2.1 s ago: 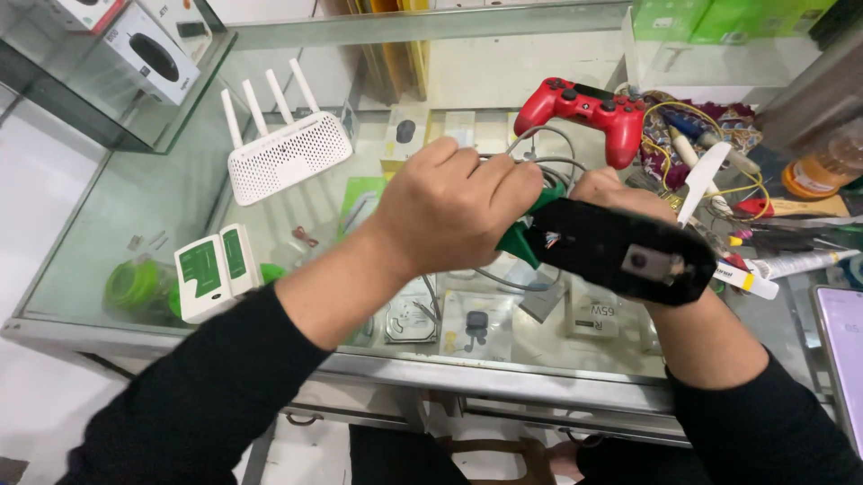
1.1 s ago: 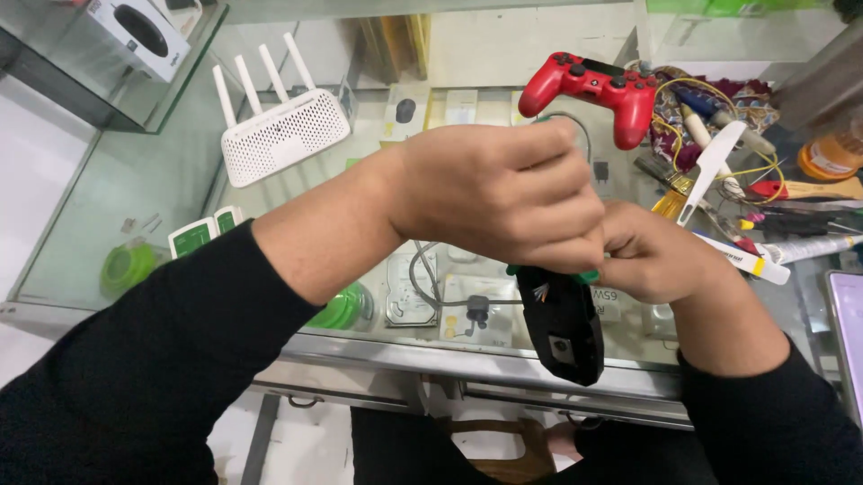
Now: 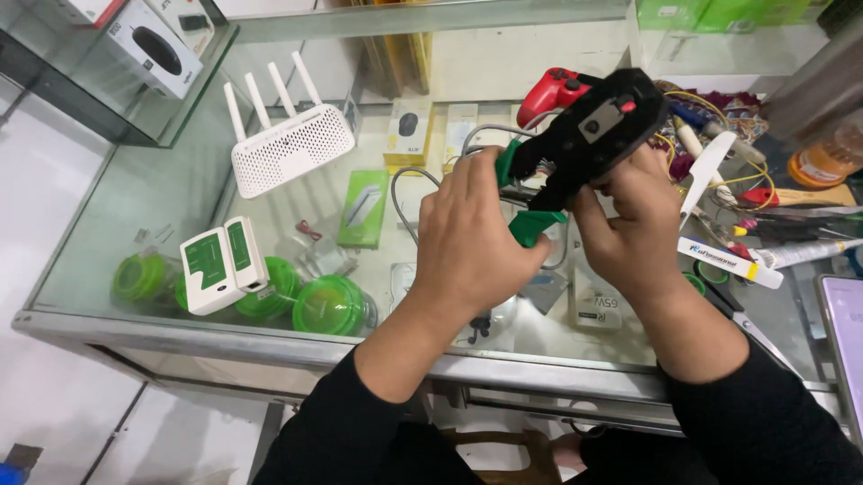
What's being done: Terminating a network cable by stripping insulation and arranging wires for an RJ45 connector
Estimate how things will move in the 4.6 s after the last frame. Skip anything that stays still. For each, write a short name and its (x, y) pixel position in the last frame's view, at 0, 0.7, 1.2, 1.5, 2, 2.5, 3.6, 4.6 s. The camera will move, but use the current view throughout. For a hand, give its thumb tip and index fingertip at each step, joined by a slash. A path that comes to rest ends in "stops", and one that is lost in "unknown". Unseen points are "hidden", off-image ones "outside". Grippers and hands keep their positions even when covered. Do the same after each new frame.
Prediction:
green-handled crimping tool: (556, 164) (381, 144) (390, 173) (391, 174) (393, 175) (393, 164) stops
grey network cable: (485, 151) (511, 177) (517, 171) (513, 173) (515, 172) (558, 139) (508, 138) (513, 134)
left hand: (545, 233)/(500, 152) (399, 188)/(344, 144) (417, 204)/(361, 174) (420, 203)/(363, 172) (414, 189)/(353, 158) (553, 156)/(560, 159) (533, 183)/(541, 177) (545, 166)/(540, 163)
right hand: (584, 184)/(597, 201) (570, 172)/(567, 166) (590, 159)/(575, 165) (567, 170)/(562, 166) (566, 175)/(560, 170) (584, 165)/(581, 163) (554, 187)/(557, 180) (572, 179)/(562, 171)

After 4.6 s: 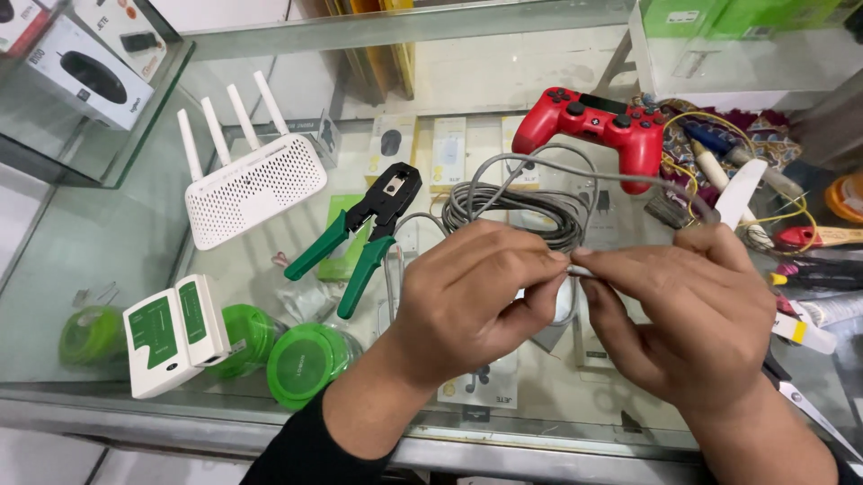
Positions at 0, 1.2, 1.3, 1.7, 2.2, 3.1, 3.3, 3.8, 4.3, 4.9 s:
left hand: (563, 267)/(557, 265) (551, 283)/(555, 290) (551, 277)/(556, 286) (561, 256)/(541, 279) (555, 299)/(550, 284) (548, 297)/(517, 281) (537, 275)/(556, 253) (527, 258)/(542, 257) (534, 252)/(548, 243) (553, 259)/(552, 245)
right hand: (596, 269)/(581, 257) (583, 297)/(572, 305) (584, 293)/(573, 301) (583, 260)/(580, 264) (574, 287)/(567, 285) (577, 283)/(568, 281) (570, 264)/(565, 257) (567, 279)/(561, 263) (552, 277)/(553, 300) (571, 268)/(584, 312)

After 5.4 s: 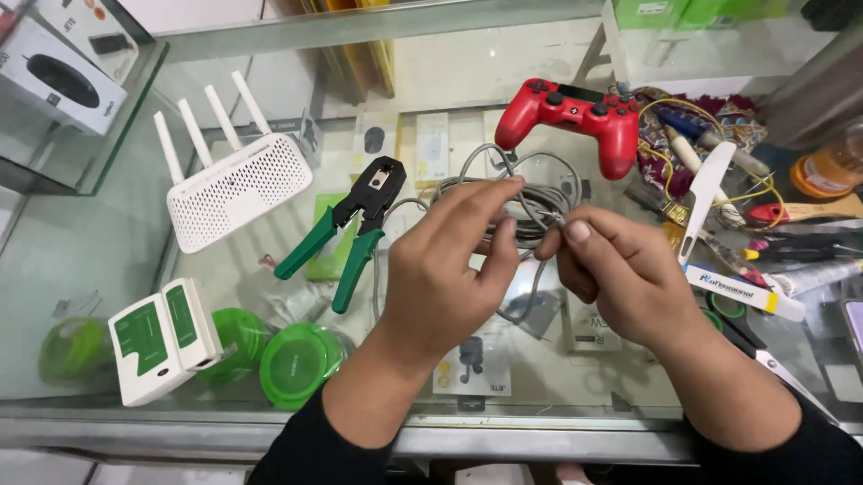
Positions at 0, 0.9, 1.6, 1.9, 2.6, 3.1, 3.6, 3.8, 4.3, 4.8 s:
grey network cable: (520, 210) (499, 200) (515, 213) (516, 218) (507, 207) (497, 203) (504, 205) (508, 204) (500, 204) (514, 214)
left hand: (508, 219)/(518, 183) (516, 233)/(529, 230) (494, 229)/(469, 252) (494, 219)/(511, 191) (530, 237)/(534, 245) (540, 252)/(544, 234) (513, 225)/(509, 218) (514, 220)/(516, 215) (520, 231)/(520, 219) (497, 215)/(509, 183)
right hand: (574, 226)/(545, 255) (544, 250)/(534, 256) (591, 212)/(556, 221) (571, 232)/(542, 237) (555, 269)/(545, 296) (564, 262)/(535, 285) (537, 240)/(517, 259) (544, 240)/(520, 260) (534, 249)/(514, 279) (552, 230)/(525, 227)

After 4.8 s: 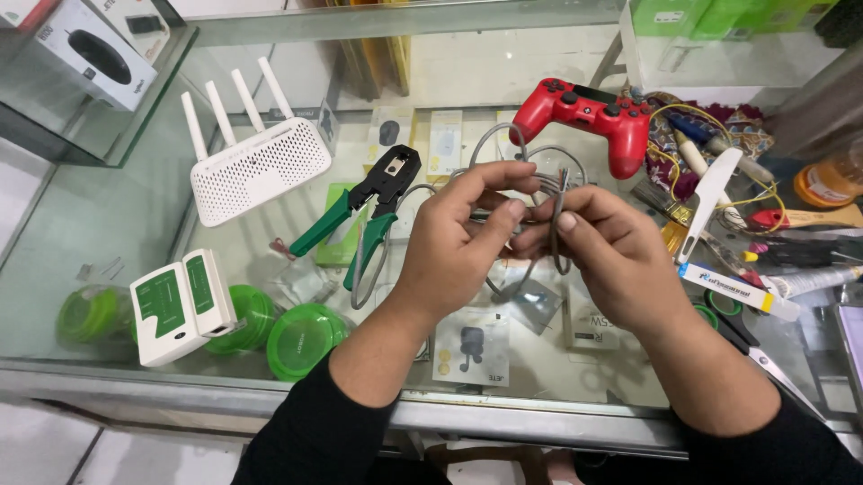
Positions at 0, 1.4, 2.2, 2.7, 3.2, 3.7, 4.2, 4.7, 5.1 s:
grey network cable: (526, 199) (519, 214) (561, 237) (519, 207) (518, 205) (519, 206) (513, 208) (512, 205) (514, 198)
left hand: (511, 199)/(523, 170) (503, 314)/(489, 265) (589, 195)/(598, 181) (569, 211)/(575, 203) (576, 210)/(578, 209) (569, 206)/(576, 209) (565, 210)/(567, 184) (565, 218)/(575, 217) (576, 224)/(582, 223)
right hand: (561, 217)/(536, 213) (555, 291)/(558, 295) (601, 205)/(597, 191) (597, 210)/(591, 210) (596, 213)/(589, 210) (593, 226)/(613, 191) (596, 229)/(609, 189) (604, 227)/(608, 176) (605, 218)/(607, 211)

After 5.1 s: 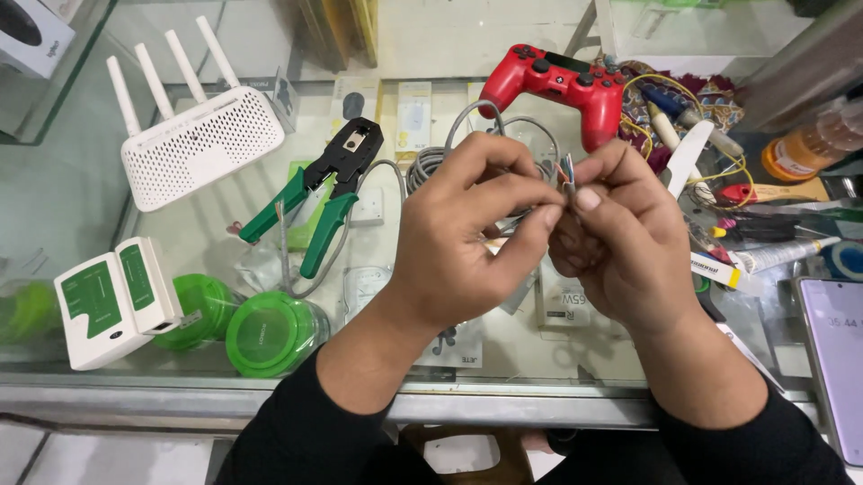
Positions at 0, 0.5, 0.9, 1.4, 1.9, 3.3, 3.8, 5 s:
left hand: (551, 202)/(558, 200) (541, 197)/(548, 187) (538, 196)/(543, 189) (542, 205)/(542, 197) (536, 203)/(537, 198) (522, 181)/(527, 190) (524, 193)/(538, 162) (519, 191)/(517, 193)
right hand: (581, 194)/(584, 187) (575, 213)/(581, 202) (579, 210)/(581, 205) (575, 205)/(573, 197) (573, 205)/(574, 197) (568, 197)/(574, 198) (567, 191)/(578, 199) (559, 201)/(565, 201)

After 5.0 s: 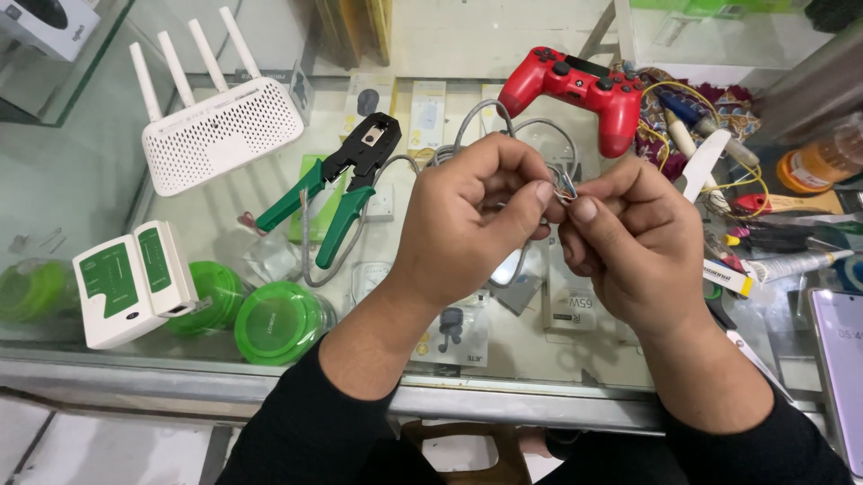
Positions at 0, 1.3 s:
left hand: (545, 190)/(542, 192) (538, 207)/(526, 215)

